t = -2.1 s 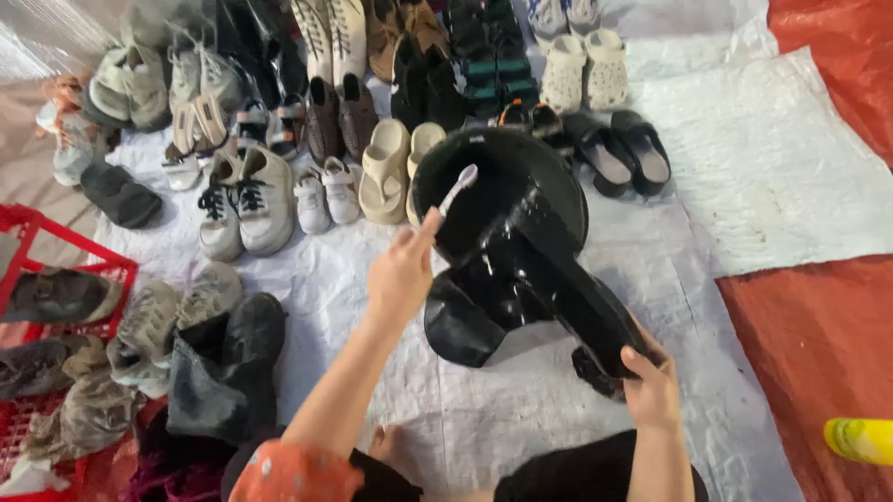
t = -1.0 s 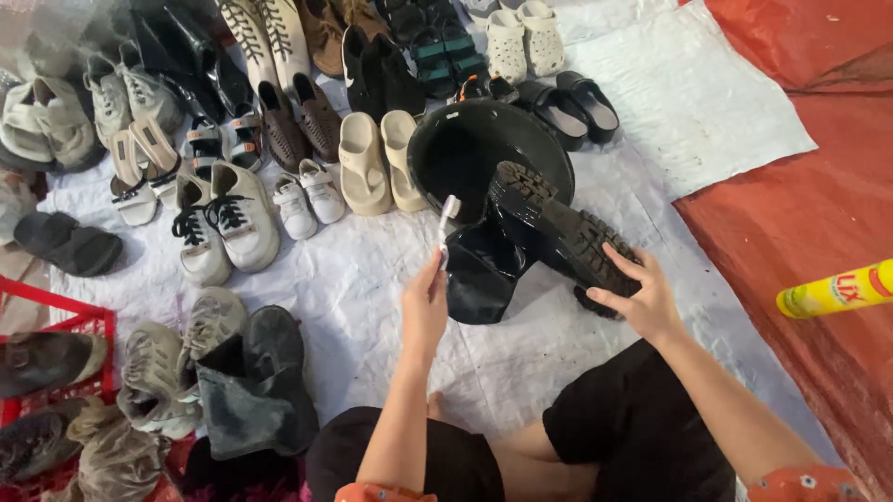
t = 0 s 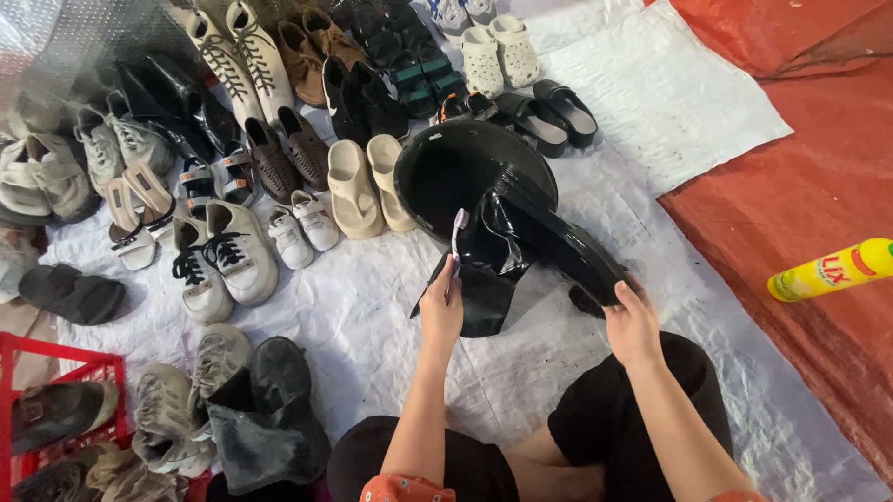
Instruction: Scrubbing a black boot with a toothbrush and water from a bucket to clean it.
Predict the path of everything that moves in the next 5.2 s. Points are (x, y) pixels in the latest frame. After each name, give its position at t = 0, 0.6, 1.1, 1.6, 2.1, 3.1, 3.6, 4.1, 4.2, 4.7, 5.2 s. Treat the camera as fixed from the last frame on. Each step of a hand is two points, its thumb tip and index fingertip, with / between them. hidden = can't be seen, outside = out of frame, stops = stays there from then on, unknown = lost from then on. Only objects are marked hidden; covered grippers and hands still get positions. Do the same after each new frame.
black chunky-soled boot: (534, 245) (532, 242) (528, 242) (568, 211) (654, 181) (534, 226) (562, 258) (584, 293) (586, 293) (595, 266) (562, 271)
white and purple toothbrush: (456, 240) (448, 254) (445, 246) (413, 267) (572, 230) (420, 177) (470, 177) (434, 155) (452, 161) (468, 178) (438, 218)
left hand: (455, 280)/(449, 254) (452, 297)/(439, 271) (452, 291)/(435, 267) (437, 303)/(419, 291) (654, 275)/(620, 245) (414, 217)/(424, 193) (451, 221)/(467, 214) (437, 212)/(438, 206) (438, 192)/(433, 194) (449, 197)/(445, 194) (443, 266)/(432, 240)
right hand: (621, 284)/(620, 271) (610, 281)/(641, 250) (598, 268)/(627, 238) (658, 248)/(683, 213) (692, 269)/(809, 206) (677, 225)/(655, 143) (720, 256)/(624, 174) (689, 283)/(628, 252) (686, 300)/(647, 284) (686, 252)/(647, 236) (632, 219)/(617, 219)

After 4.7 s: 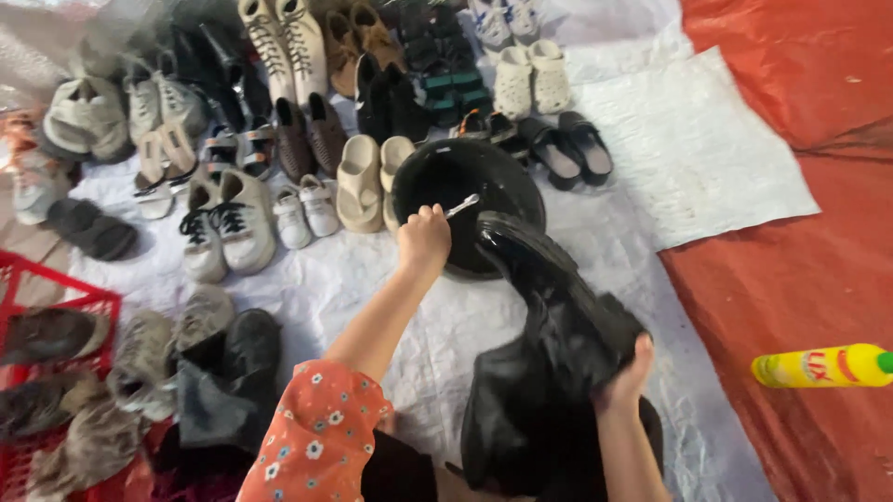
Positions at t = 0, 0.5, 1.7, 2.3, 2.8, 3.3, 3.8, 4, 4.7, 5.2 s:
black chunky-soled boot: (555, 328) (524, 324) (520, 326) (520, 322) (525, 320) (516, 321) (520, 319) (525, 302) stops
white and purple toothbrush: (456, 209) (411, 246) (480, 264) (495, 273) (492, 265) (483, 261) (486, 259) (538, 297) (423, 202) (439, 211)
left hand: (434, 224)/(431, 220) (405, 294)/(402, 265) (459, 310)/(467, 276) (463, 315)/(472, 280) (460, 305)/(475, 275) (462, 300)/(471, 272) (464, 304)/(468, 271) (506, 339)/(517, 304) (406, 222)/(404, 210) (421, 226)/(421, 220)
right hand: (645, 338)/(615, 311) (600, 291)/(592, 285) (577, 305)/(587, 298) (574, 296)/(584, 298) (572, 281)/(590, 283) (567, 277)/(583, 276) (574, 274)/(586, 277) (583, 280)/(582, 280) (588, 290)/(574, 288) (591, 298)/(577, 290)

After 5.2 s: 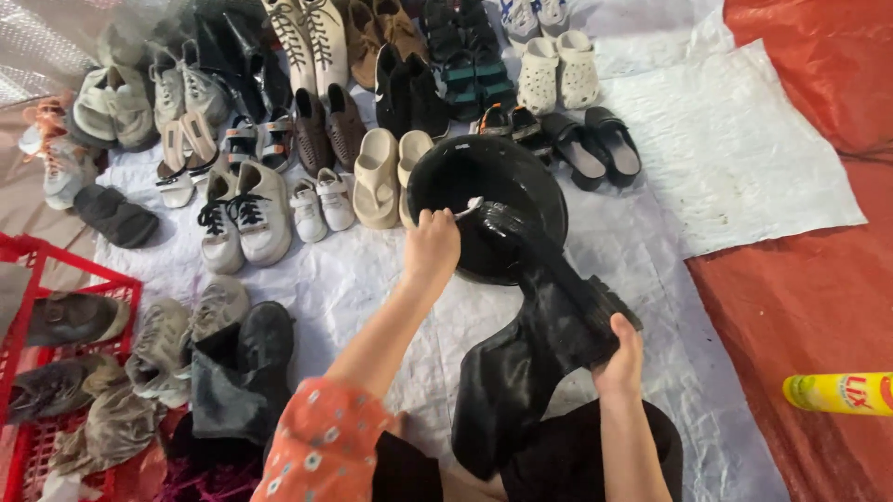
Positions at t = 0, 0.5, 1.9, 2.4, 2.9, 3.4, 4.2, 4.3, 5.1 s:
white and purple toothbrush: (463, 212) (438, 244) (520, 266) (520, 266) (543, 286) (492, 244) (554, 292) (512, 265) (451, 215)
left hand: (444, 227)/(444, 220) (424, 285)/(427, 260) (487, 306)/(499, 273) (482, 315)/(498, 277) (508, 330)/(523, 297) (479, 301)/(478, 262) (508, 322)/(530, 289) (468, 299)/(488, 273) (430, 239)/(428, 227)
right hand: (620, 311)/(605, 301) (617, 312)/(597, 301) (614, 310)/(609, 301) (616, 308)/(599, 299) (620, 301)/(603, 292) (609, 296)/(609, 292) (606, 298)/(606, 296) (609, 298)/(610, 297) (604, 306)/(600, 300)

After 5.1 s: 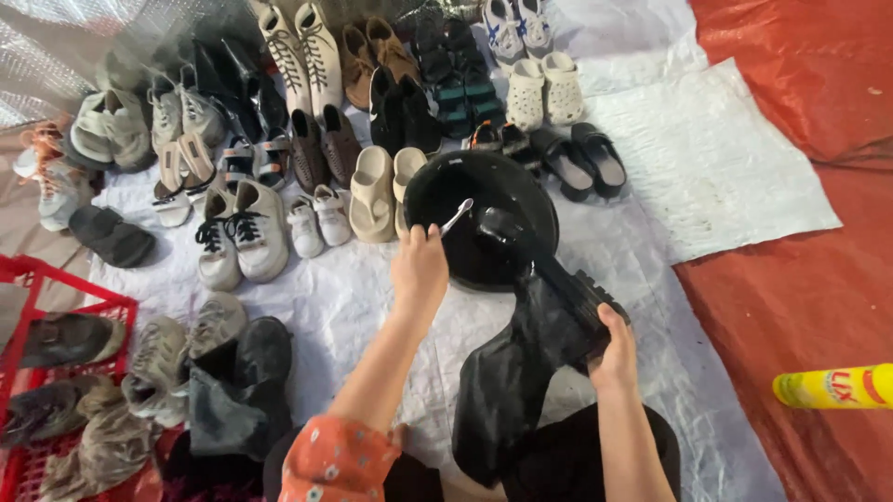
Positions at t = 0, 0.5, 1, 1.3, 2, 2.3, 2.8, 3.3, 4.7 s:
white and purple toothbrush: (453, 219) (442, 253) (445, 230) (497, 243) (465, 235) (474, 241) (529, 277) (507, 241) (480, 238)
left hand: (434, 242)/(432, 232) (421, 289)/(423, 264) (435, 270)/(433, 246) (488, 299)/(485, 260) (466, 282)/(461, 251) (464, 284)/(466, 254) (503, 324)/(515, 294) (497, 295)/(497, 259) (474, 291)/(470, 255)

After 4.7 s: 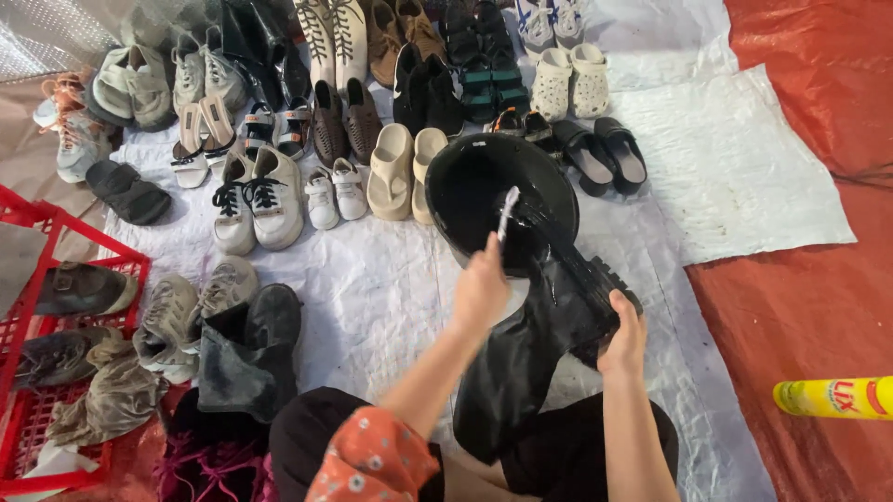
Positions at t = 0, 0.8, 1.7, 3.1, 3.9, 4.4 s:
white and purple toothbrush: (505, 218) (486, 214) (583, 287) (470, 218) (528, 235) (571, 258)
left hand: (494, 270)/(494, 233) (482, 257)/(482, 228) (536, 318)/(556, 288) (449, 263)/(453, 232) (503, 283)/(510, 247) (536, 297)/(551, 265)
right hand: (611, 279)/(620, 281) (626, 291)/(611, 285) (639, 291)/(623, 290) (629, 293)/(611, 292) (616, 289)/(621, 289) (621, 287)/(622, 286)

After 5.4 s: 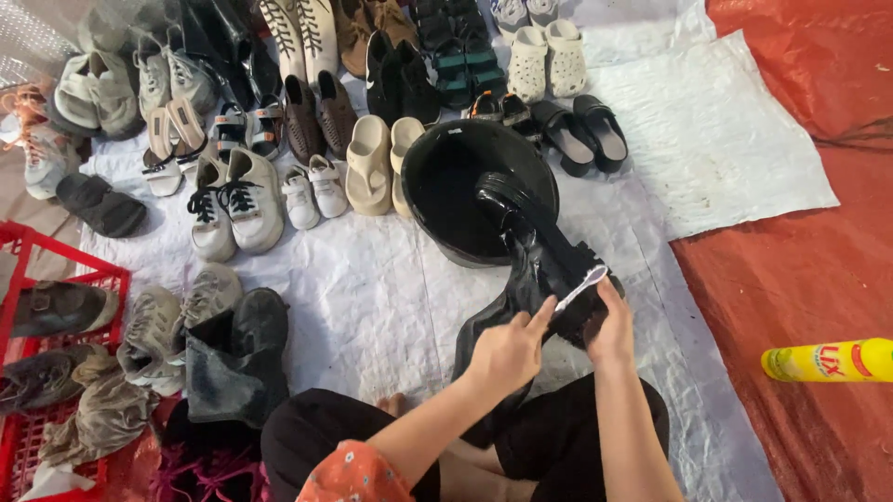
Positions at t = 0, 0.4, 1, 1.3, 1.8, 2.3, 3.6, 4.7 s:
black chunky-soled boot: (539, 276) (538, 271) (590, 247) (694, 244) (699, 259) (697, 276) (610, 262) (604, 262)
white and purple toothbrush: (576, 291) (569, 286) (502, 316) (538, 258) (602, 174) (639, 154) (464, 231) (485, 244)
left hand: (538, 330)/(555, 300) (534, 322)/(550, 294) (566, 346)/(546, 341) (614, 269)/(585, 285) (648, 206)/(617, 208) (655, 198)/(637, 188) (433, 277)/(442, 243) (464, 287)/(472, 255)
right hand: (598, 270)/(601, 266) (598, 274)/(598, 270) (648, 323)/(635, 300) (685, 335)/(667, 298) (802, 333)/(730, 287) (743, 302)/(721, 298) (614, 270)/(608, 283) (595, 268)/(597, 262)

